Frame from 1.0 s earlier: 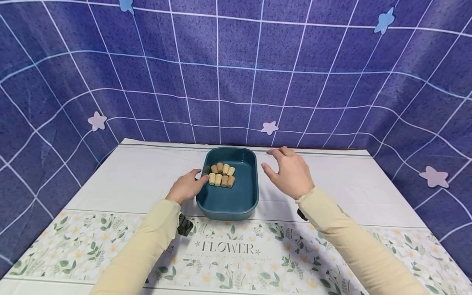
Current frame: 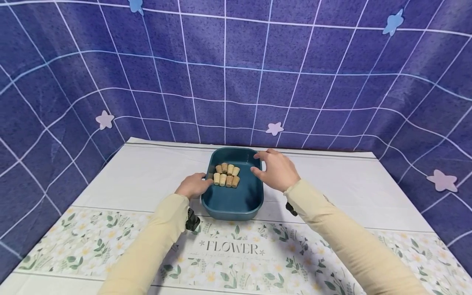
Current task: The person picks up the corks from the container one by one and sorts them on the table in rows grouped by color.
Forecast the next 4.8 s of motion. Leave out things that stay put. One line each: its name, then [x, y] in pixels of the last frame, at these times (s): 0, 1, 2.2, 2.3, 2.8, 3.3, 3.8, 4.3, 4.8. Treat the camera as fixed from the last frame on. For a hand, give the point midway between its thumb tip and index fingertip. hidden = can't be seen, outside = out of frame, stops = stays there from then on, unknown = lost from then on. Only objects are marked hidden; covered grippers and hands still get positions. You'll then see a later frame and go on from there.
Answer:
brown cork: [235, 182] [235, 182] [235, 182] [235, 182] [234, 183] [234, 183] [235, 178] [237, 166] [247, 158]
right hand: [247, 163] [235, 166] [228, 179] [228, 180] [230, 182] [232, 182] [232, 176] [233, 169] [243, 162]

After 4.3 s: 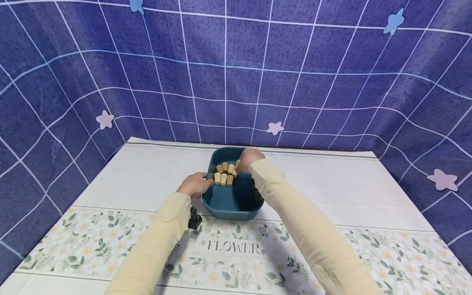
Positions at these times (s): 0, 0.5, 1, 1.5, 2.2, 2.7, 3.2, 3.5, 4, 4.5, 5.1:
brown cork: [237, 166] [248, 158] [259, 156] [270, 159] [279, 167] [281, 173] [278, 175] stops
right hand: [233, 169] [243, 162] [255, 159] [266, 162] [276, 170] [276, 175] [275, 178] [275, 177] [276, 176] [275, 172] [270, 162]

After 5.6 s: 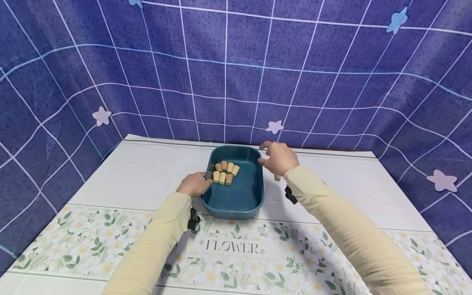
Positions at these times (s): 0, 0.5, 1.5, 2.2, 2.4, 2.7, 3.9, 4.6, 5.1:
brown cork: [229, 179] [229, 179] [229, 179] [229, 179] [229, 179] [228, 181] [228, 179] [230, 173] [235, 165]
right hand: [255, 154] [240, 156] [227, 165] [225, 173] [224, 175] [223, 179] [224, 182] [224, 172] [230, 170]

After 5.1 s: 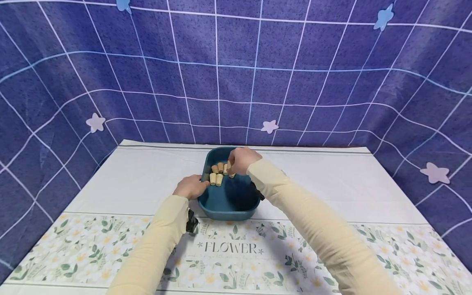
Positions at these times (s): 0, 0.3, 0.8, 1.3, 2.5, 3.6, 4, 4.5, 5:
brown cork: [229, 166] [236, 163] [253, 159] [268, 159] [287, 169] [284, 174] stops
right hand: [225, 172] [231, 167] [247, 161] [263, 161] [282, 171] [280, 174] [281, 173] [282, 170] [268, 168]

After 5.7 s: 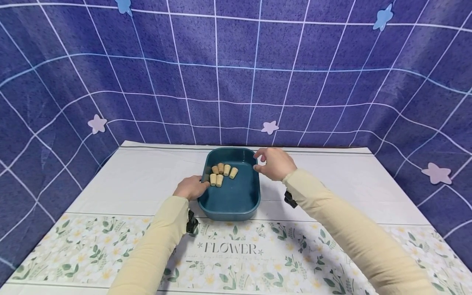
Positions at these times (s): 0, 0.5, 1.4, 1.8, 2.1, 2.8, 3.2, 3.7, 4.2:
right hand: [250, 163] [235, 163] [226, 165] [223, 166] [221, 170] [214, 179] stops

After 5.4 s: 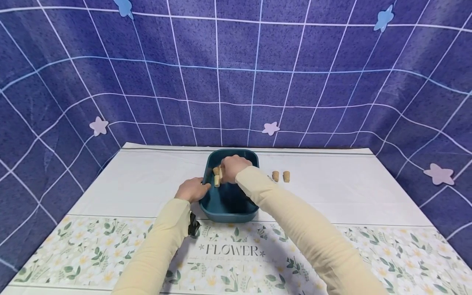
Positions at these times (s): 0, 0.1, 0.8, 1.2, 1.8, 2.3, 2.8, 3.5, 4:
light beige cork: [221, 173] [221, 171] [234, 167] [242, 166] [256, 168] [266, 171] [273, 179] [277, 188] [277, 190]
right hand: [217, 175] [218, 175] [229, 169] [237, 169] [250, 170] [262, 174] [269, 181] [272, 189] [272, 192]

